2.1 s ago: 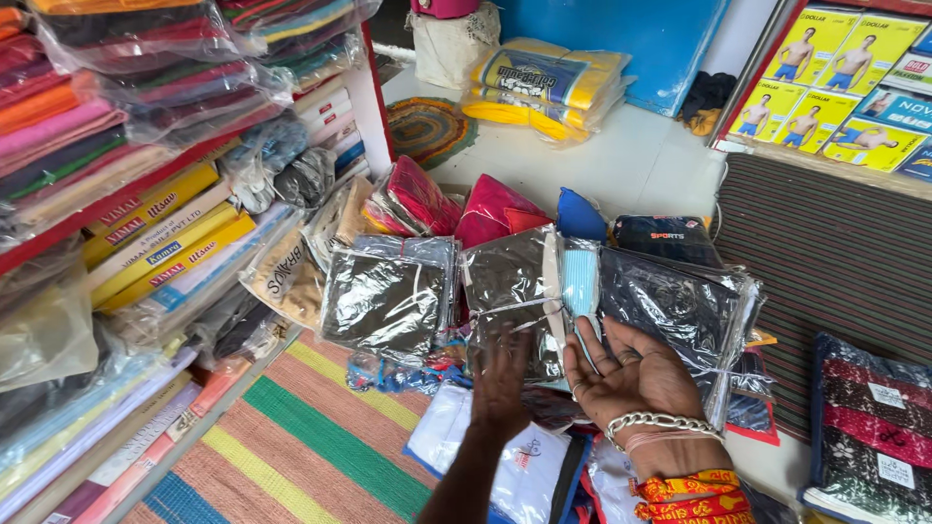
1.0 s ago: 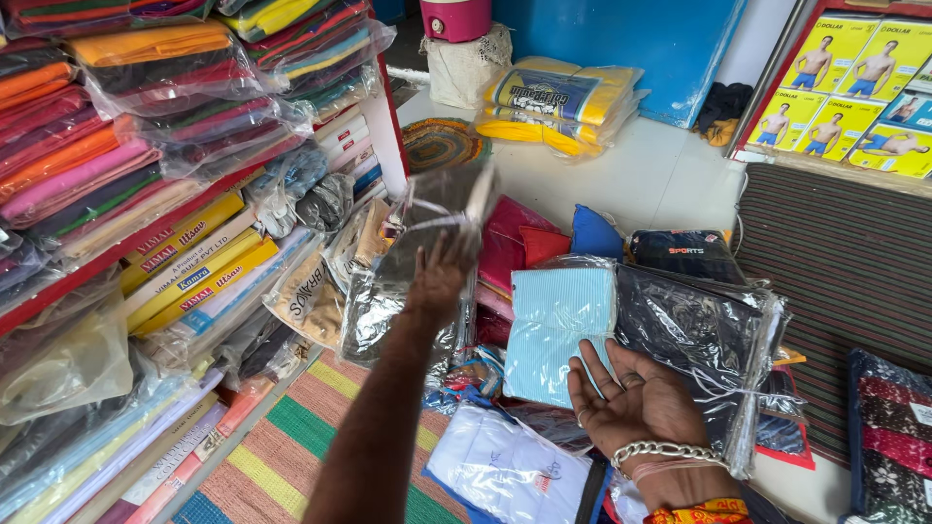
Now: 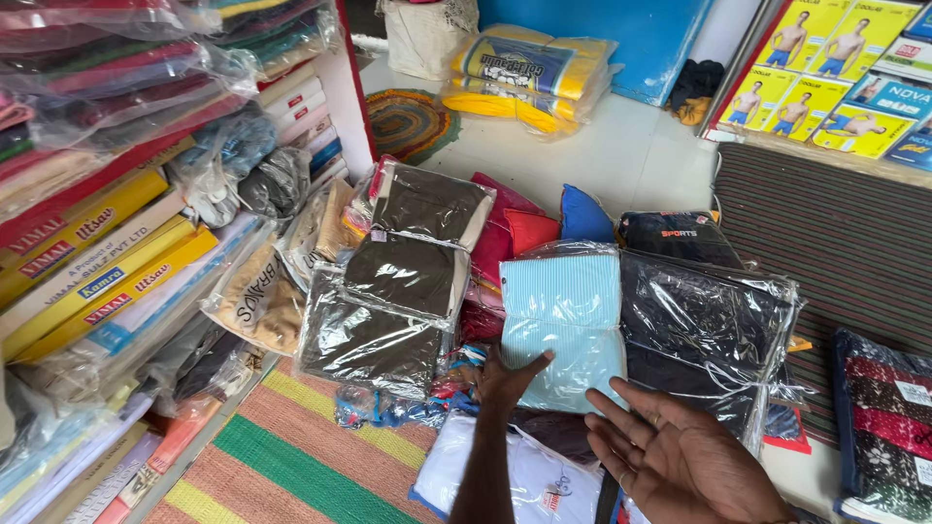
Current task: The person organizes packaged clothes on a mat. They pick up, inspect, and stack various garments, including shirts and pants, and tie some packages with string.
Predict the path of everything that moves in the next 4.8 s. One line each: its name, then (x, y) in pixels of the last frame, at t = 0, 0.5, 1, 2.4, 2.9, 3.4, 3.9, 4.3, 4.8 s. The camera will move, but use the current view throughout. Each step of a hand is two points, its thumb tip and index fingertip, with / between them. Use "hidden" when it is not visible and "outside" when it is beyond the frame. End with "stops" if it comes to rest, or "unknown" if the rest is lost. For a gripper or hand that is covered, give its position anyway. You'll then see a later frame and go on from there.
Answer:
light blue striped garment bundle: (564, 329) (656, 316) (730, 309) (564, 342) stops
large bundle of navy garments in plastic: (705, 342) (705, 342) (705, 342) (706, 340) (787, 415) (844, 453) (859, 456) stops
left hand: (553, 363)/(498, 344) (659, 415)/(631, 365) (676, 422)/(657, 381) (737, 359)/(735, 327) outside (859, 500)/(872, 470) (587, 437)/(552, 345) (608, 429)/(570, 346) (601, 430)/(564, 346)
right hand: (637, 391)/(612, 394) (655, 386)/(627, 379) (706, 384)/(712, 370) (775, 343)/(761, 330) (712, 347)/(700, 340) (715, 354)/(696, 353) (655, 350)/(656, 348) (618, 314)/(633, 282) (653, 332)/(639, 319)

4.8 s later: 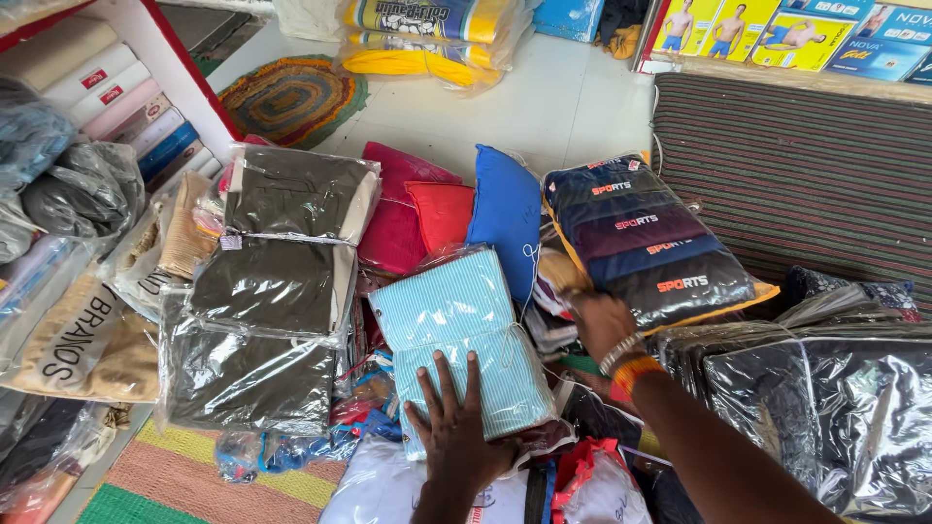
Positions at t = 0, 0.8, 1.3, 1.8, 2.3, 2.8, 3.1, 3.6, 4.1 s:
light blue striped garment bundle: (460, 346) (445, 358) outside stops
bundle of white-edged multicolour garment packets: (556, 295) (589, 363) outside hidden outside (387, 503) outside (421, 503) (456, 464)
dark tying string: hidden (572, 379) outside outside outside outside outside outside outside
left hand: (519, 448)/(466, 352) (479, 467)/(426, 378) outside/(384, 509) unknown
right hand: (580, 309)/(563, 295) (654, 337)/(661, 335) (793, 422)/(778, 362) unknown

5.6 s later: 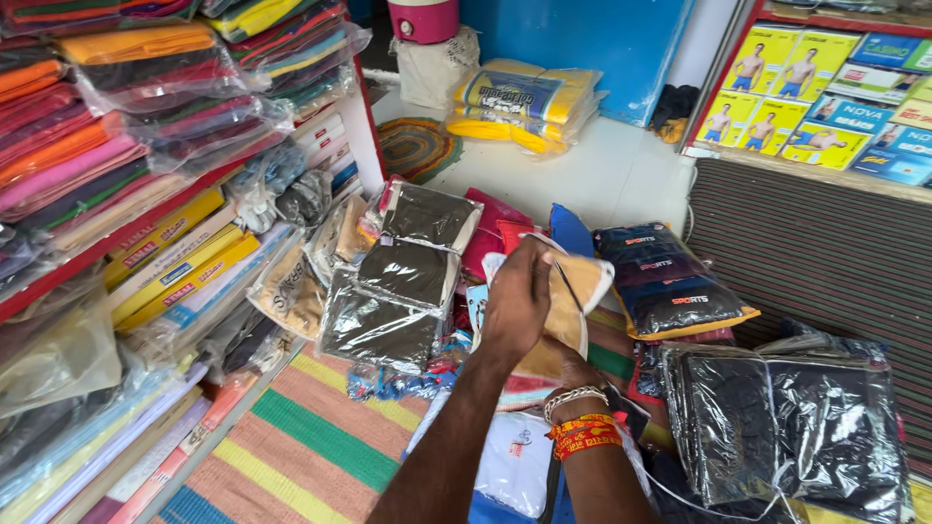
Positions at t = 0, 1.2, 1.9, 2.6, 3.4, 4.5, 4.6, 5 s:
bundle of white-edged multicolour garment packets: (553, 320) (504, 316) (439, 364) stops
dark tying string: hidden (546, 222) (464, 292) (424, 404) (471, 413) hidden hidden hidden
tan garment packet with printed front: (568, 298) (485, 490) (485, 490) outside (364, 521) hidden outside outside
left hand: (547, 265)/(544, 263) (541, 189)/(538, 182) (340, 440)/(343, 436) (369, 478)/(335, 477) (372, 512)/(354, 489) outside outside outside
right hand: (540, 334)/(534, 334) (552, 302)/(531, 296) (470, 317)/(464, 314) (438, 391)/(409, 381) (488, 378)/(468, 365) (273, 434)/(248, 416) (274, 434)/(256, 413) (235, 461)/(226, 441)

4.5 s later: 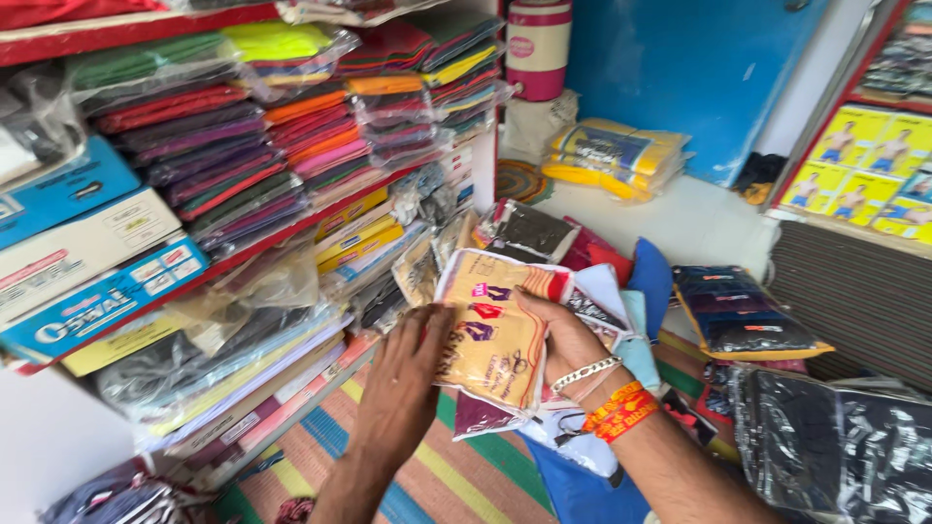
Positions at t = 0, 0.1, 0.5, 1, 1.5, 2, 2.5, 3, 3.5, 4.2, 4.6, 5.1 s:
tan garment packet with printed front: (495, 329) (479, 335) (436, 344) (476, 329) (492, 315) (477, 322) (421, 319) (407, 312) (431, 329) (470, 340) (472, 348) (449, 329)
pink and black patterned cloth: (296, 511) (296, 511) (296, 511) (296, 511) (386, 371) (475, 309) (467, 328) (462, 317) (459, 286) (433, 309) (415, 299) (411, 316)
left hand: (425, 365)/(448, 303) (414, 387)/(414, 313) (371, 474)/(346, 421) outside/(343, 522) (373, 352)/(373, 362) (495, 341)/(471, 293) (489, 340)/(454, 301) (489, 340)/(439, 306) (460, 296)/(438, 266) (431, 294)/(431, 294) (409, 279)/(418, 281) (411, 308)/(425, 310)
right hand: (519, 296)/(496, 292) (511, 303)/(491, 297) (476, 321)/(459, 318) (505, 314)/(494, 309) (515, 302)/(496, 301) (493, 290)/(452, 285) (482, 303)/(444, 292) (478, 311)/(447, 301) (488, 314)/(452, 303) (487, 339)/(460, 330) (480, 334)/(468, 352) (493, 297)/(452, 301)

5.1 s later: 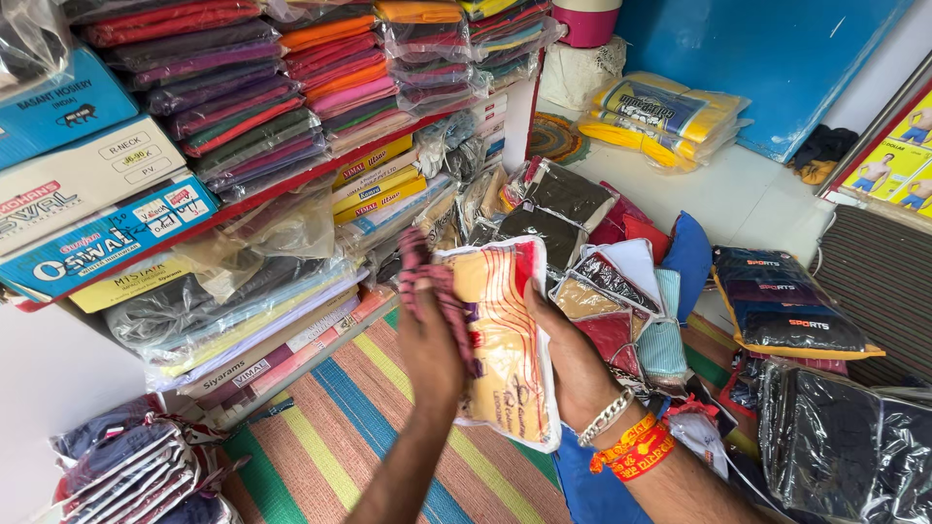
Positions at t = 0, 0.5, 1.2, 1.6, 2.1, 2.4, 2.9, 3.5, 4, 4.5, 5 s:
tan garment packet with printed front: (495, 342) (476, 335) (492, 307) (463, 342) (477, 352) (448, 317) (437, 309) (473, 376) (473, 378) (485, 349) (466, 355)
pink and black patterned cloth: (434, 298) (431, 310) (381, 335) (389, 313) (416, 303) (462, 303) (472, 315) (418, 316) (397, 317) (443, 292) (414, 287)
left hand: (433, 288)/(447, 290) (420, 285)/(410, 282) (361, 307)/(388, 299) (394, 296)/(443, 298) (425, 293)/(406, 295) (477, 312)/(445, 288) (478, 322)/(451, 278) (436, 287)/(423, 306) (392, 271)/(402, 297) (450, 290)/(417, 261) (417, 279)/(416, 269)
right hand: (534, 286)/(482, 284) (513, 278)/(460, 289) (548, 269)/(511, 281) (497, 298)/(505, 288) (485, 300)/(459, 285) (502, 268)/(447, 281) (508, 312)/(459, 295) (495, 369)/(468, 351) (482, 358)/(466, 349) (499, 299)/(459, 285) (498, 308)/(449, 306)

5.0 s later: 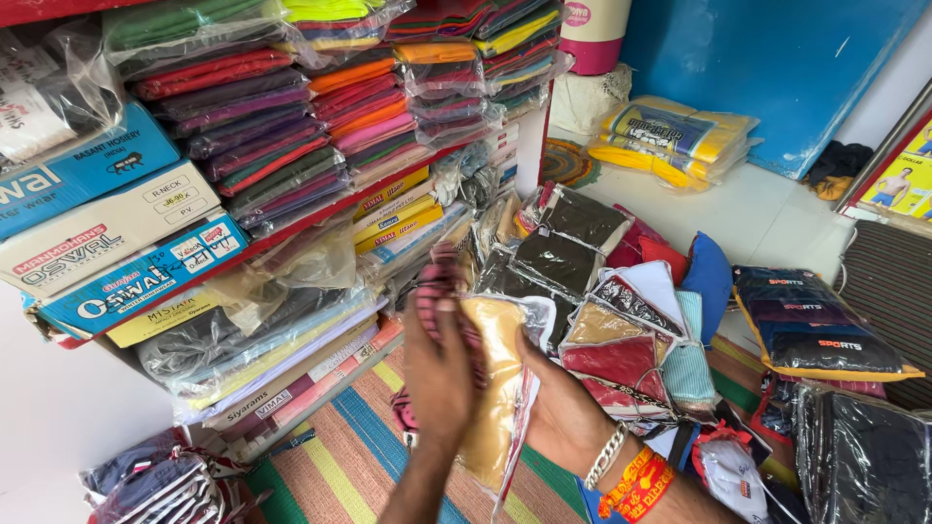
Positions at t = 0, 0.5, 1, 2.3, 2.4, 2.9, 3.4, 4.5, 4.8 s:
tan garment packet with printed front: (495, 381) (501, 383) (516, 339) (482, 392) (481, 373) (477, 372) (476, 351) (462, 412) (422, 442)
pink and black patterned cloth: (441, 313) (459, 315) (436, 339) (422, 313) (487, 328) (386, 369) (497, 381) (372, 348) (370, 350)
left hand: (445, 306)/(442, 295) (467, 312)/(424, 288) (452, 305)/(453, 315) (440, 307)/(434, 282) (492, 331)/(470, 312) (369, 311)/(412, 317) (519, 374)/(506, 372) (325, 311)/(343, 304) (328, 310)/(350, 304)
right hand: (526, 334)/(477, 332) (528, 329)/(477, 329) (534, 322)/(499, 315) (478, 405)/(459, 389) (480, 415)/(463, 384) (507, 375)/(478, 356) (525, 337)/(495, 351) (492, 388)/(474, 384) (457, 416)/(487, 384)

